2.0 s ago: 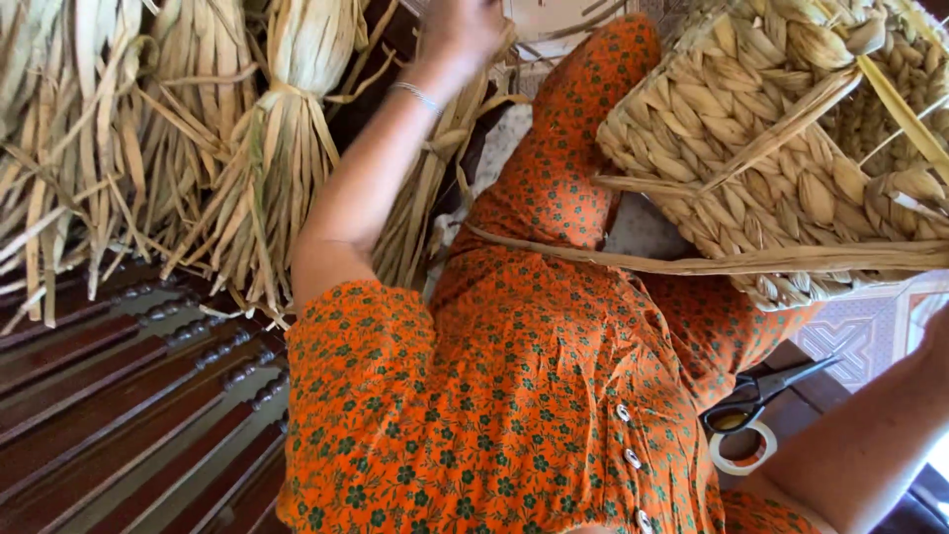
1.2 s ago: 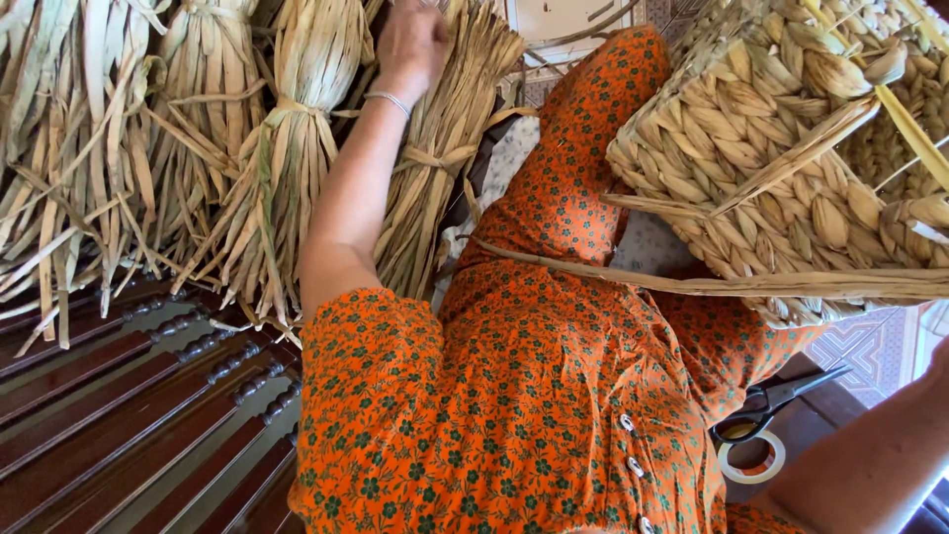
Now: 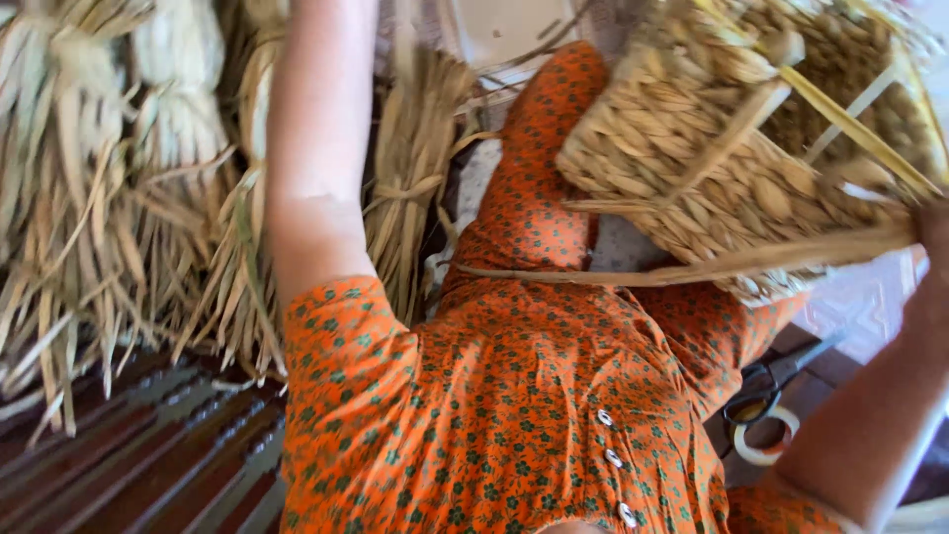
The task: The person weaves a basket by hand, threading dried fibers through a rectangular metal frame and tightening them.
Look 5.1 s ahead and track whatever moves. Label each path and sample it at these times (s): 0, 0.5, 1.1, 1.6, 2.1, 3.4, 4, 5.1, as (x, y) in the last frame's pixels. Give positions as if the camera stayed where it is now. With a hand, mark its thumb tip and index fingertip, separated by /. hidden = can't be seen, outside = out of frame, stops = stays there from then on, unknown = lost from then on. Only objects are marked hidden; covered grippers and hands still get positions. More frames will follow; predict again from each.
woven rectangular basket: (749, 148) (822, 186) (845, 167) (857, 171) (817, 163) (858, 184) (846, 185) (872, 192)
long dried fiber strand: (697, 271) (733, 298) (773, 304) (722, 306) (831, 232) (756, 269) (726, 271) (872, 207)
long dried fiber strand: hidden (734, 78) (728, 137) (703, 186) (723, 209) (671, 145) (790, 156) (800, 136)
right hand: (917, 233)/(926, 220) (948, 247)/outside outside outside outside (909, 252)/(935, 251) outside (920, 270)/(948, 275)

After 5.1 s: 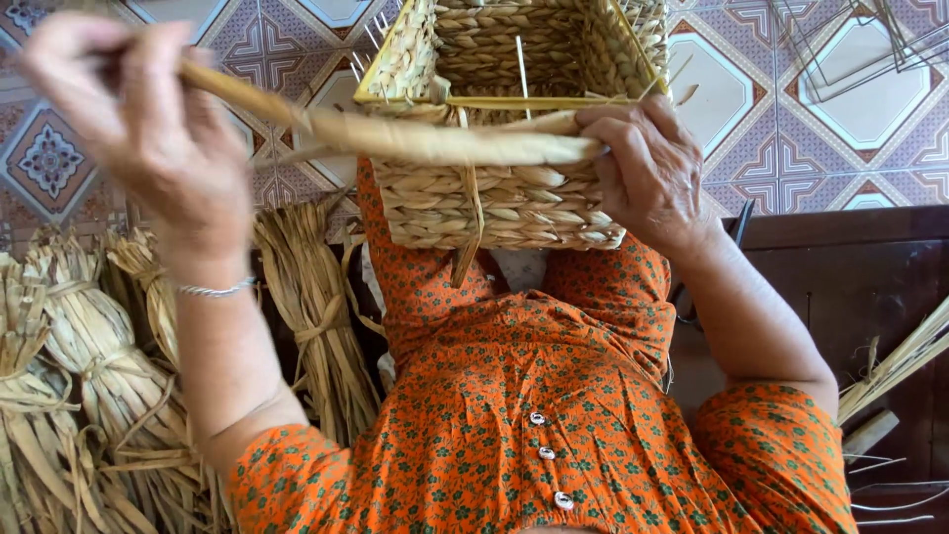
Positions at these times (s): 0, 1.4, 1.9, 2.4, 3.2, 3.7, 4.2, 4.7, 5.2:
woven rectangular basket: (504, 119) (517, 132) (519, 136) (520, 136) (517, 114) (510, 117) (501, 108) (510, 121) (511, 128)
long dried fiber strand: (512, 128) (448, 225) (450, 227) (444, 233) (457, 213) (458, 206) (453, 190) (442, 193) (434, 200)
long dried fiber strand: (385, 138) (524, 301) (511, 295) (496, 298) (561, 114) (525, 95) (481, 73) (403, 7) (405, 16)
left hand: (202, 63)/(203, 49) (568, 143)/(581, 139) (578, 151)/(590, 152) (580, 157)/(599, 156) (540, 18)/(528, 12) unknown
right hand: (593, 137)/(595, 131) (585, 206)/(587, 188) (585, 201)/(587, 185) (584, 200)/(590, 186) (627, 216)/(641, 195) (613, 176)/(630, 180) (584, 159)/(591, 110) (600, 143)/(594, 126) (598, 176)/(589, 141)

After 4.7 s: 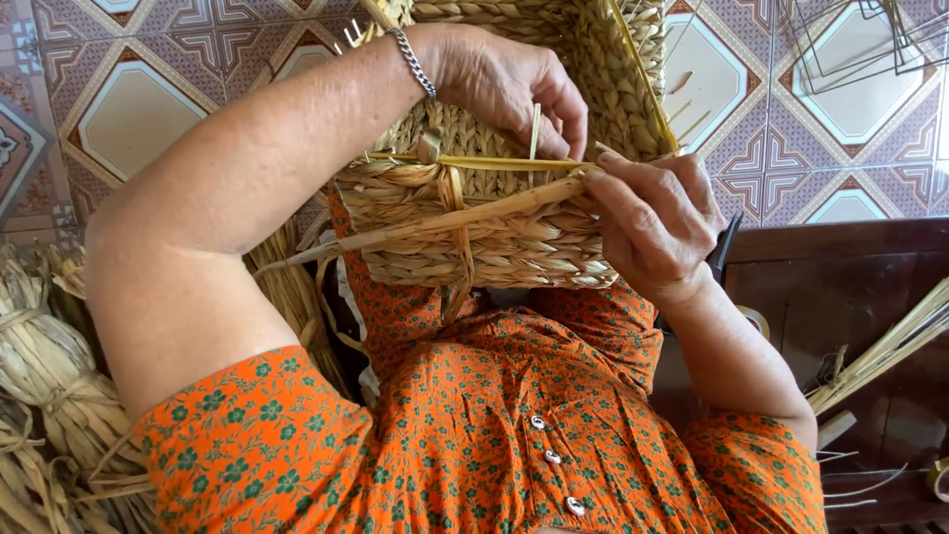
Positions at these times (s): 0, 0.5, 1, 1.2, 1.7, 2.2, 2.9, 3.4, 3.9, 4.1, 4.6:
woven rectangular basket: (501, 148) (499, 150) (500, 144) (497, 143) (508, 138) (508, 130) (508, 123) (501, 109) (501, 109) (496, 107) (491, 114)
long dried fiber strand: (430, 225) (420, 228) (421, 202) (433, 191) (439, 204) (514, 174) (533, 165) (488, 179) (488, 179) (524, 144) (334, 174)
long dried fiber strand: (383, 18) (382, 23) (531, 105) (569, 134) (357, 59) (386, 88) (434, 77) (541, 211) (613, 148) (647, 134) (659, 130)
left hand: (565, 163)/(570, 167) (540, 160)/(534, 153) (558, 64)/(538, 88) (585, 110)/(566, 95) (518, 137)/(512, 143) (499, 134)/(518, 113) (504, 139)/(510, 131) (497, 263)/(500, 245) (543, 273)/(525, 260) (513, 158)/(490, 126) (506, 93)/(512, 83)
right hand: (596, 175)/(593, 164) (591, 205)/(585, 173) (593, 195)/(577, 160) (592, 183)/(576, 153) (592, 168)/(578, 153) (648, 146)/(673, 107) (609, 143)/(638, 90) (619, 204)/(621, 192) (617, 181)/(605, 166) (664, 133)/(673, 120) (664, 128)/(677, 134)

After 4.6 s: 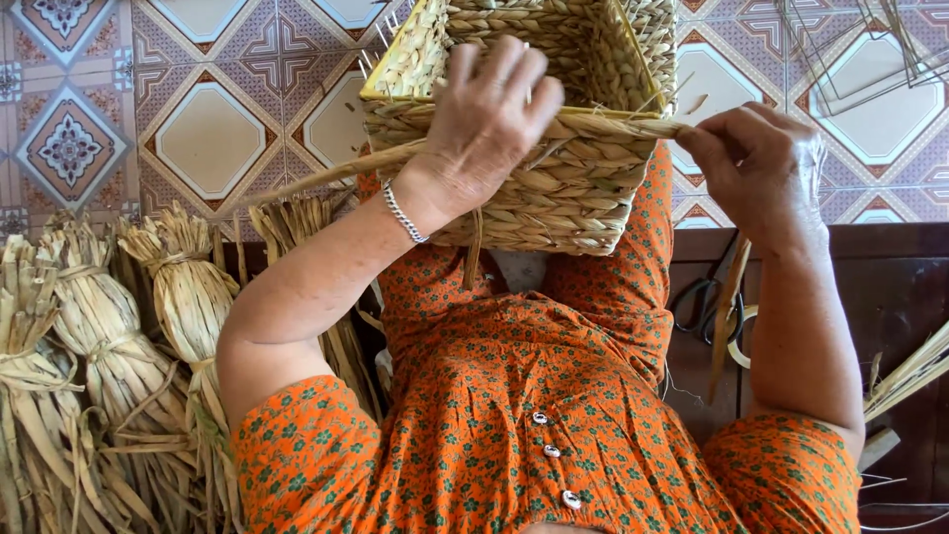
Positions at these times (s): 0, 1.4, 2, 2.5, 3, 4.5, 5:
woven rectangular basket: (512, 116) (524, 130) (522, 132) (521, 134) (521, 134) (523, 134) (532, 131)
long dried fiber strand: (363, 165) (544, 98) (594, 94) (653, 39) (542, 128) (687, 110) (664, 132)
long dried fiber strand: (675, 132) (697, 231) (697, 231) (697, 231) (648, 204) hidden hidden
left hand: (528, 97)/(533, 88) (551, 160)/(551, 158) (545, 185)/(552, 168) (658, 63)/(634, 54) (646, 41)/(629, 48) (626, 160)/(616, 168) (591, 188)/(587, 119)
right hand: (687, 133)/(700, 140) (559, 101)/(560, 91) (585, 81)/(579, 58) unknown

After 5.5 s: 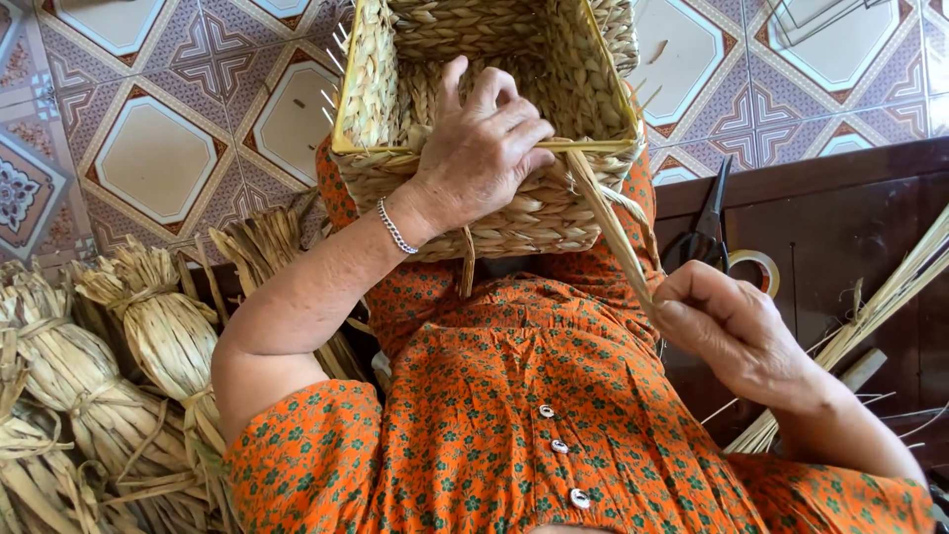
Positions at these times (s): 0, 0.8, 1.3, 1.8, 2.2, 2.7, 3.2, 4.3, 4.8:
woven rectangular basket: (486, 122) (489, 118) (472, 115) (474, 113) (473, 111) (480, 117) (470, 118) (465, 125) (460, 117)
long dried fiber strand: (615, 237) (654, 161) (667, 133) (604, 145) (618, 171) (617, 223) (608, 171) (620, 168) (745, 88)
long dried fiber strand: (641, 220) (641, 220) (590, 160) (626, 180) (593, 154) (590, 167) (638, 158) hidden (635, 172)
left hand: (553, 165)/(542, 135) (542, 171)/(566, 127) (549, 139)/(577, 109) (590, 176)/(581, 143) (576, 158)/(560, 159) (580, 124)/(565, 126) (575, 105)/(581, 102) (570, 130)/(578, 110) (578, 141)/(575, 135)
right hand: (669, 308)/(665, 312) (727, 187)/(745, 183) (609, 187)/(622, 165) (647, 136)/(648, 133) (608, 133)/(641, 134) (606, 180)/(605, 186) (634, 193)/(661, 181) (662, 178)/(686, 178) (620, 179)/(639, 177)

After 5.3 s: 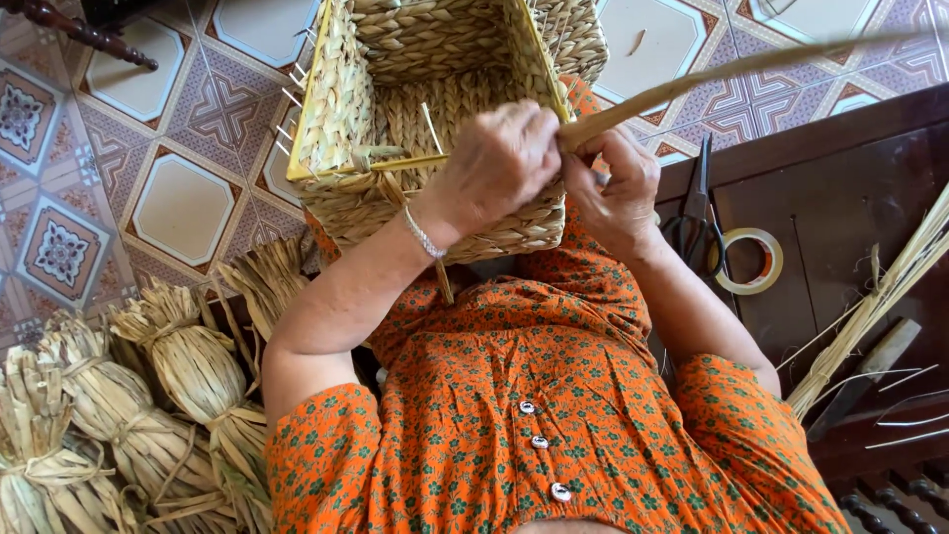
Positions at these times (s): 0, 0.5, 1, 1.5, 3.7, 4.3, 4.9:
long dried fiber strand: (712, 74) (724, 131) (578, 143) (540, 143) hidden (567, 144) (558, 155)
left hand: (552, 142)/(544, 133) (547, 149)/(569, 113) (546, 149)/(538, 136) (536, 156)/(543, 152) unknown
right hand: (572, 151)/(573, 146) (852, 120)/(832, 80) (603, 188)/(602, 152) (554, 182)/(551, 143) (590, 168)/(581, 150) (592, 179)/(574, 156) (574, 168)/(575, 144)

